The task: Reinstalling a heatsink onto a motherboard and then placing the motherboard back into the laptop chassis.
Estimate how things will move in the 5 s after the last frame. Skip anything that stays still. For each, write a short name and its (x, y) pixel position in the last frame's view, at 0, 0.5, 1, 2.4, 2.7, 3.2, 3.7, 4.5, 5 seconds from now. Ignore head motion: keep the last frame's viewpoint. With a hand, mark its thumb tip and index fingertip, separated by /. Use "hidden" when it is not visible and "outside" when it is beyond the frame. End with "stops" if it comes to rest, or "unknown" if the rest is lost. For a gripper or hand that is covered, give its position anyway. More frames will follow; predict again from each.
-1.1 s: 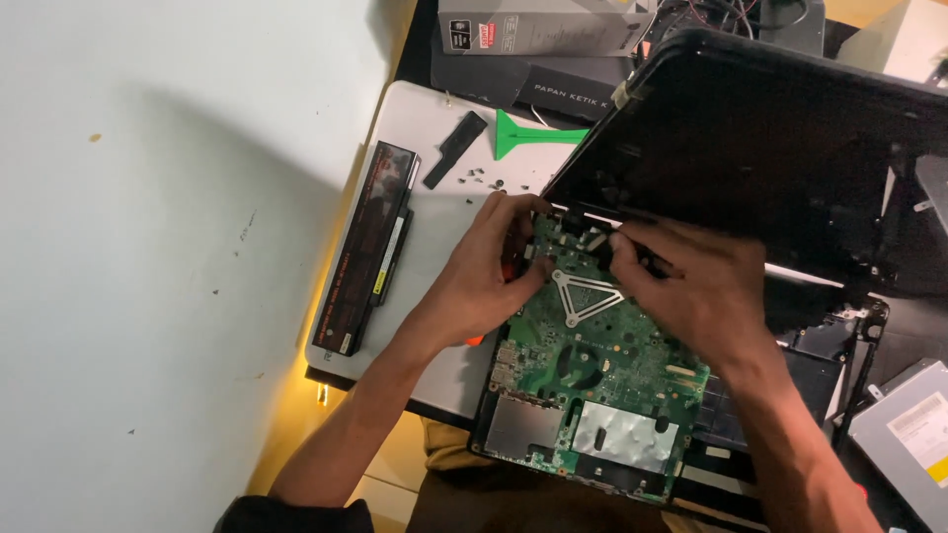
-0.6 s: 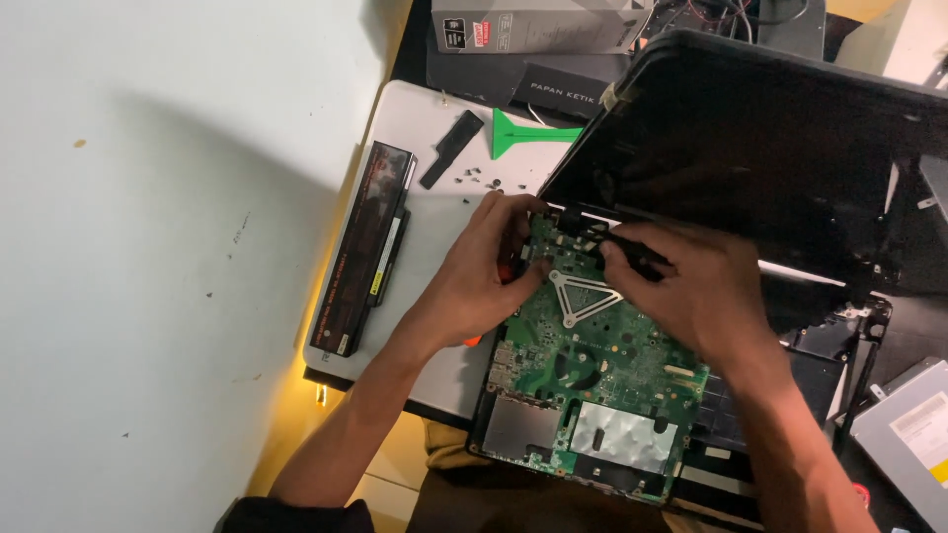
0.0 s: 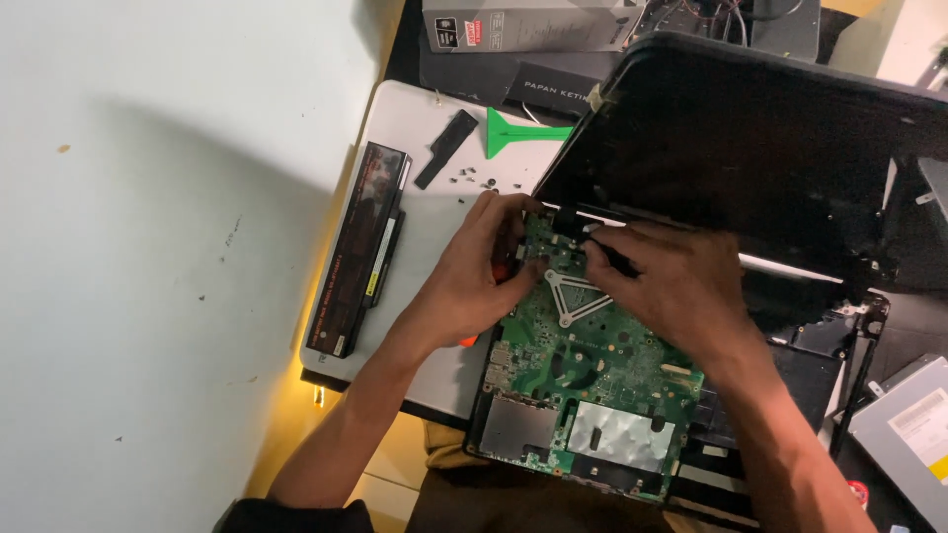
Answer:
black tweezers: (615, 258) (634, 264) (654, 262) (654, 270) (703, 258) (714, 267) (824, 276) (813, 285) (801, 294)
left hand: (539, 255)/(545, 209) (540, 258)/(544, 207) (536, 241)/(520, 202) (550, 242)/(533, 235) (654, 503)/(664, 387) (651, 521)/(678, 409) (643, 512)/(680, 433) (621, 495)/(705, 436) (678, 438)/(707, 358)
right hand: (592, 241)/(594, 240) (607, 243)/(608, 245) (622, 240)/(620, 235) (605, 300)/(640, 264) (663, 260)/(686, 268) (662, 276)/(679, 287) (788, 269)/(810, 278) (784, 274)/(806, 274) (775, 291)/(800, 284)

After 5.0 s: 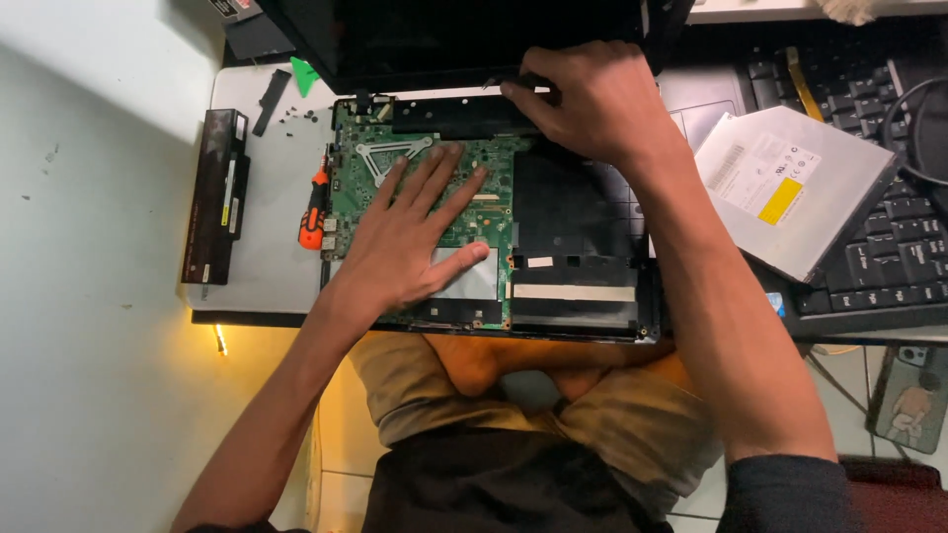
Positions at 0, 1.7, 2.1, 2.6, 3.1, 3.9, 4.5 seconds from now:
black tweezers: (535, 84) (551, 92) (527, 88) (628, 40) outside (795, 109) (819, 188)
black laptop screen lid: (474, 33) (474, 33) outside outside (457, 18) (439, 4) (439, 4)
right hand: (508, 87)/(533, 78) (510, 103)/(526, 83) (507, 91)/(503, 75) (598, 29)/(601, 11) outside (671, 91)/(677, 96) (794, 212)/(812, 177)

